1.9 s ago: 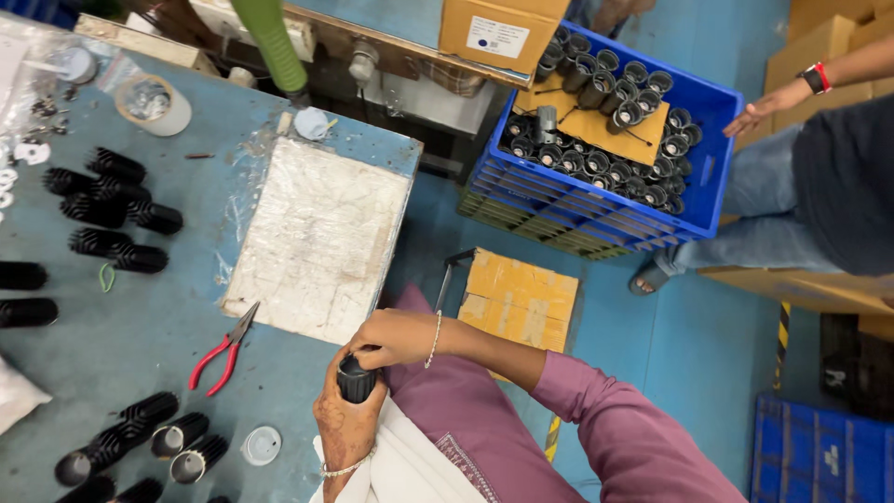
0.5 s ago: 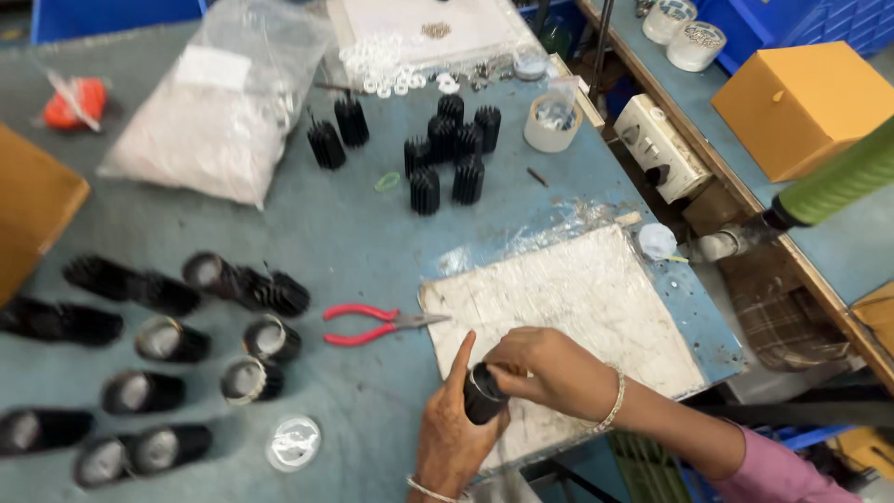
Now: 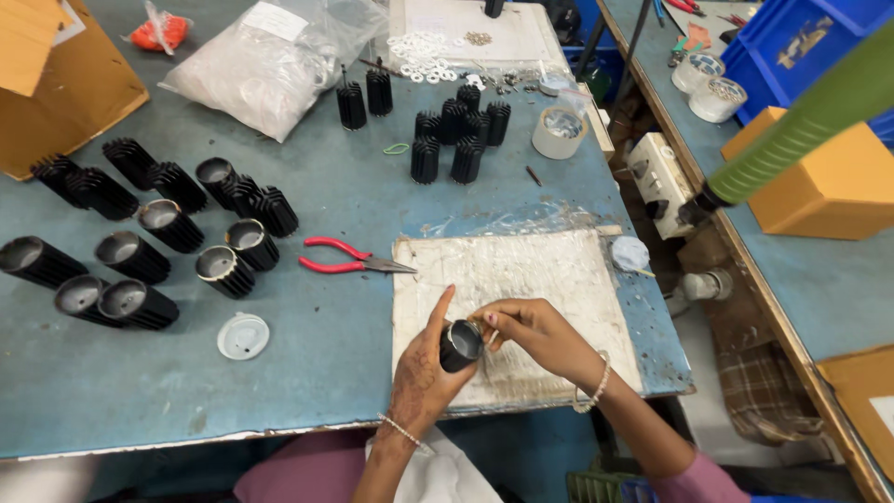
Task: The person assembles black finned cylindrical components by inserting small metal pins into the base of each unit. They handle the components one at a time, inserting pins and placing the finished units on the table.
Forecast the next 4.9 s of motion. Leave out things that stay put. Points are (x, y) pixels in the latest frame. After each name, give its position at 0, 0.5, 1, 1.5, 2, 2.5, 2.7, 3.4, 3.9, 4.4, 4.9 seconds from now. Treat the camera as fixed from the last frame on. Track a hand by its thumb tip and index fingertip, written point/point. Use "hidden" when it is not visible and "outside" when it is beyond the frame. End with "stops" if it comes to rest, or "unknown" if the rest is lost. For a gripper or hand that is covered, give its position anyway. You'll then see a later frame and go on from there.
thin metal pin: (479, 326) hidden hidden hidden hidden hidden (495, 307) (467, 306) (476, 316) (472, 318) (468, 315)
left hand: (476, 361)/(448, 286) (480, 357)/(459, 300) (478, 354)/(463, 302) (470, 349)/(448, 315) (474, 357)/(459, 312) (475, 361)/(463, 313) (474, 359)/(463, 314) (479, 361)/(459, 310) (477, 357)/(455, 320) (475, 356)/(455, 315) (465, 357)/(437, 301)
right hand: (490, 320)/(473, 323) (476, 335)/(483, 326) (478, 328)/(486, 321) (469, 316)/(468, 306) (471, 320)/(473, 307) (478, 315)/(475, 305) (477, 315)/(472, 308) (469, 308)/(462, 312) (483, 312)/(470, 316) (472, 315)/(465, 317) (476, 306)/(466, 309)

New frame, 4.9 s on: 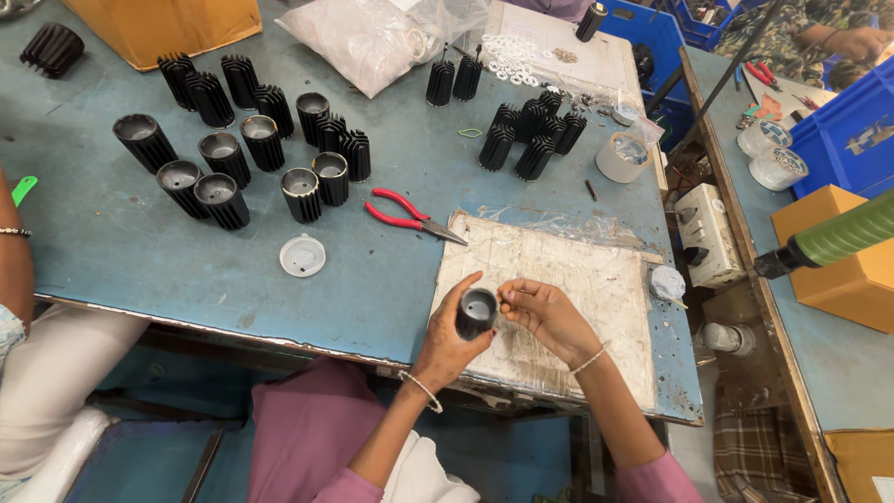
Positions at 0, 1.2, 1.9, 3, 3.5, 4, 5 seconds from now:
black finned cylinder: (475, 313) (486, 321) (509, 332) stops
thin metal pin: (501, 298) (505, 307) (525, 320) (522, 324) (524, 321) (523, 325) (514, 317)
left hand: (492, 334)/(479, 275) (506, 338)/(488, 300) (495, 339)/(503, 314) stops
right hand: (511, 292)/(501, 292) (512, 308)/(508, 313) (529, 326)/(522, 322) (524, 332)/(523, 332) (526, 327)/(524, 329) (523, 334)/(529, 334) (524, 322)/(526, 334)

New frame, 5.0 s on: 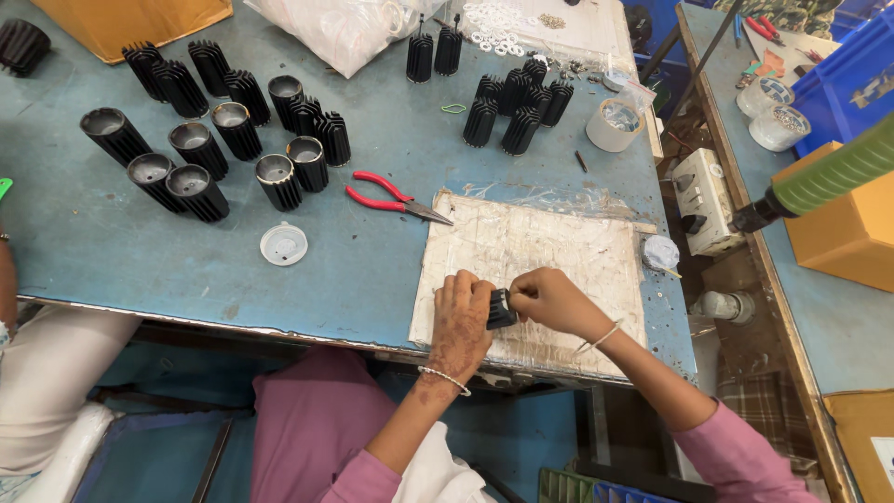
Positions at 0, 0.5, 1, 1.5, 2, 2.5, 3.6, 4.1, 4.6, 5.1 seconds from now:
black finned cylinder: (499, 309) (484, 302) (484, 303) (480, 301) (459, 294) stops
thin metal pin: (504, 295) (498, 291) (498, 290) (502, 292) (484, 294) (505, 290) (488, 283) (481, 283) stops
left hand: (485, 313)/(491, 290) (494, 310)/(481, 286) (495, 308)/(481, 287) (490, 313)/(477, 289) (481, 305)/(461, 276) (472, 312)/(459, 274) stops
right hand: (515, 299)/(517, 311) (499, 296)/(505, 304) (499, 294)/(502, 298) (501, 288)/(495, 297) (499, 291)/(487, 290) (511, 284)/(505, 297) (489, 277)/(484, 286) (484, 282)/(478, 288) (494, 280)/(482, 285) (486, 286)/(487, 301)

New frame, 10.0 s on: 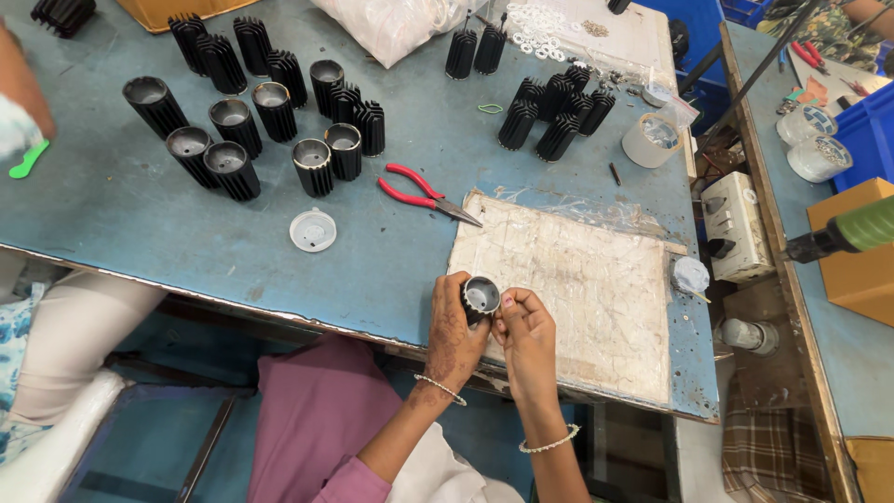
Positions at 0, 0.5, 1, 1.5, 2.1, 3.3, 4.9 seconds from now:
black finned cylinder: (479, 300) (445, 293) (454, 257) (491, 115) hidden hidden hidden
thin metal pin: (500, 303) (531, 307) hidden hidden hidden hidden hidden
left hand: (491, 314)/(470, 278) (474, 309)/(452, 277) (475, 274)/(444, 237) (489, 140)/(476, 110) (511, 70)/(510, 59) (188, 194)/(183, 193) (185, 199)/(178, 196)
right hand: (507, 299)/(500, 302) (524, 304)/(516, 297) (572, 205)/(562, 210) (535, 217)/(526, 227) (513, 171)/(510, 180) outside outside

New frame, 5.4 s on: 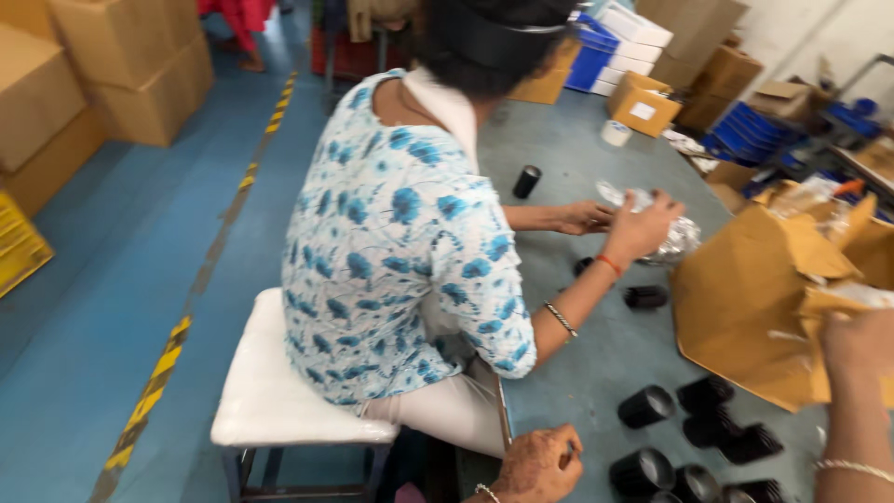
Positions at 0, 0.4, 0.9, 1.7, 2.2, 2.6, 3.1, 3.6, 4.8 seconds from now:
left hand: (578, 459)/(574, 448) (578, 459)/(576, 451) (580, 446)/(577, 446) (577, 443)/(573, 437) (573, 449)/(575, 441) outside outside outside outside
right hand: (827, 310)/(868, 329) (786, 295)/(813, 310) (660, 231)/(678, 239) (871, 266)/(886, 285) outside outside outside outside outside

